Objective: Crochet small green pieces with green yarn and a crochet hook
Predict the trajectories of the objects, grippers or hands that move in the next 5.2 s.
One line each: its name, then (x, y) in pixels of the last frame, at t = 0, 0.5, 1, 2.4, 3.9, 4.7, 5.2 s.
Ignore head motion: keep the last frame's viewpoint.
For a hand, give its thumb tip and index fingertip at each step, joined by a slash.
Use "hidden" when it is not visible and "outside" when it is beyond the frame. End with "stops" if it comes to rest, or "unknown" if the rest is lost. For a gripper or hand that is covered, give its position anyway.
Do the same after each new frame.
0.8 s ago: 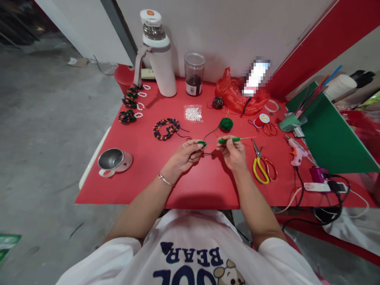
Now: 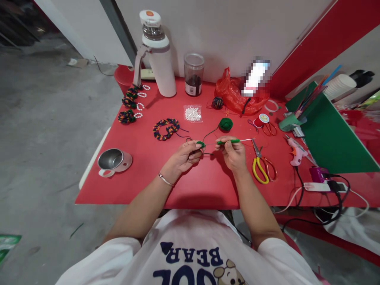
right hand: (227, 142)/(223, 142) (230, 141)/(226, 140) (226, 142)/(222, 143) (224, 142)/(220, 142) (226, 142)/(222, 142) (219, 144)/(215, 143) (218, 147)/(214, 145)

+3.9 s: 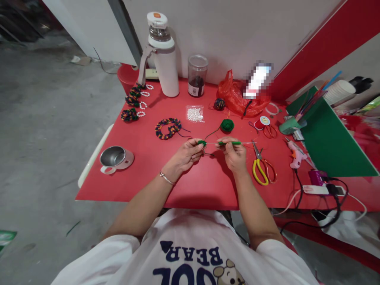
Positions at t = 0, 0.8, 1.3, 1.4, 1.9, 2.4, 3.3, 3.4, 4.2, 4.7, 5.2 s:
green-handled crochet hook: (230, 143) (228, 147) (228, 148) (229, 148) (229, 146) (230, 147) (229, 147) (229, 147) (228, 151) (224, 153) (225, 150)
right hand: (227, 143)/(223, 143) (220, 144)/(217, 143) (219, 147)/(216, 146) (220, 146)/(217, 145) (222, 144)/(218, 144) (222, 145)/(219, 145) (221, 145)/(217, 145) (220, 145)/(216, 145) (217, 148)/(214, 148) (212, 150)/(209, 149) (216, 146)/(212, 144)

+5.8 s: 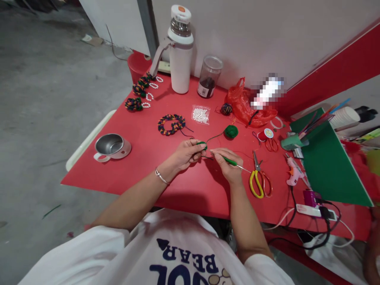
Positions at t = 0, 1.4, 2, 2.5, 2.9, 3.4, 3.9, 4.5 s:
green-handled crochet hook: (227, 160) (232, 157) (233, 157) (235, 157) (234, 157) (234, 156) (234, 156) (233, 159)
right hand: (216, 154)/(211, 153) (222, 152)/(216, 151) (222, 153)/(218, 152) (224, 152)/(219, 151) (223, 153)/(219, 152) (225, 152)/(221, 150) (228, 153)/(220, 151) (224, 154)/(218, 153)

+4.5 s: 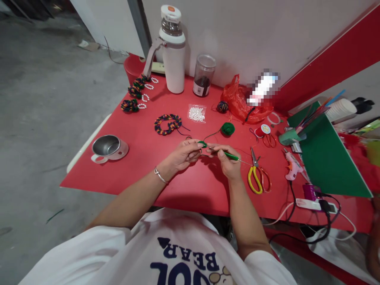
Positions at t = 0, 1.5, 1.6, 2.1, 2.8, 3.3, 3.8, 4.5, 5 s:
green-handled crochet hook: (229, 155) (228, 154) (227, 154) (227, 154) (225, 155) (228, 154) (228, 153) (230, 138) (223, 145)
left hand: (205, 144)/(200, 150) (206, 146)/(196, 154) (206, 146)/(197, 153) (204, 142)/(200, 149) (204, 143)/(201, 150) (204, 143)/(202, 151) (205, 142)/(202, 145) (201, 140)/(196, 141) (204, 143)/(200, 143)
right hand: (219, 151)/(214, 150) (216, 152)/(212, 151) (218, 151)/(213, 151) (217, 151)/(212, 149) (216, 151)/(211, 150) (219, 150)/(214, 149) (217, 149)/(212, 146) (227, 140)/(221, 143) (219, 143)/(214, 143)

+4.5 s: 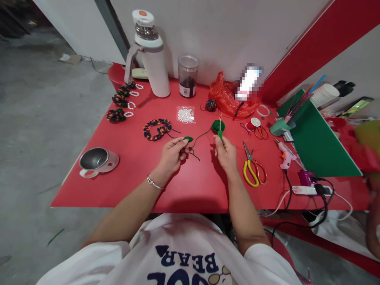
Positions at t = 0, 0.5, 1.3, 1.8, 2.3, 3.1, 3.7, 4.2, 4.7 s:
green-handled crochet hook: (220, 135) (214, 143) (212, 148) (212, 148) (212, 148) (212, 148) (212, 148) hidden hidden
small green crochet piece: (188, 139) (194, 142) (195, 143) (194, 141) (191, 140) (183, 134) (184, 135) (184, 133) (195, 141)
thin yarn needle: hidden hidden hidden hidden (232, 113) (194, 149) (190, 152) (190, 150) (204, 136)
left hand: (190, 141)/(186, 143) (194, 144)/(191, 144) (199, 147)/(195, 145) (194, 142)/(191, 144) (192, 144)/(188, 144) (185, 138)/(181, 139) (186, 138)/(183, 139) (186, 138)/(182, 138) (193, 149)/(192, 141)
right hand: (216, 137)/(212, 142) (210, 141)/(205, 142) (232, 123)/(228, 121) (224, 119)/(222, 117) (231, 112)/(230, 110) (197, 149)/(198, 147) (189, 155)/(190, 154) (191, 152)/(192, 153) (200, 143)/(201, 144)

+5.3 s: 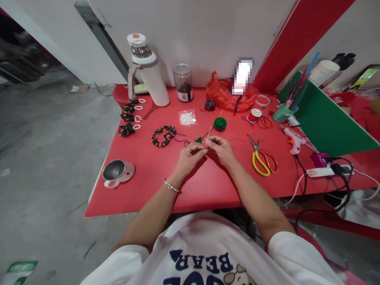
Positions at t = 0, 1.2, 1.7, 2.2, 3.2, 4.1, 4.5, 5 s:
left hand: (209, 151)/(206, 152) (202, 145)/(199, 145) (190, 140)/(190, 130) (178, 138)/(179, 140) (204, 146)/(200, 149) (199, 144)/(197, 147) (205, 147)/(201, 149) (207, 148)/(202, 150)
right hand: (206, 139)/(209, 142) (213, 135)/(213, 139) (205, 143)/(202, 144) (202, 159)/(205, 158) (209, 140)/(210, 140) (201, 147)/(203, 149) (207, 140)/(205, 142) (208, 140)/(205, 141)

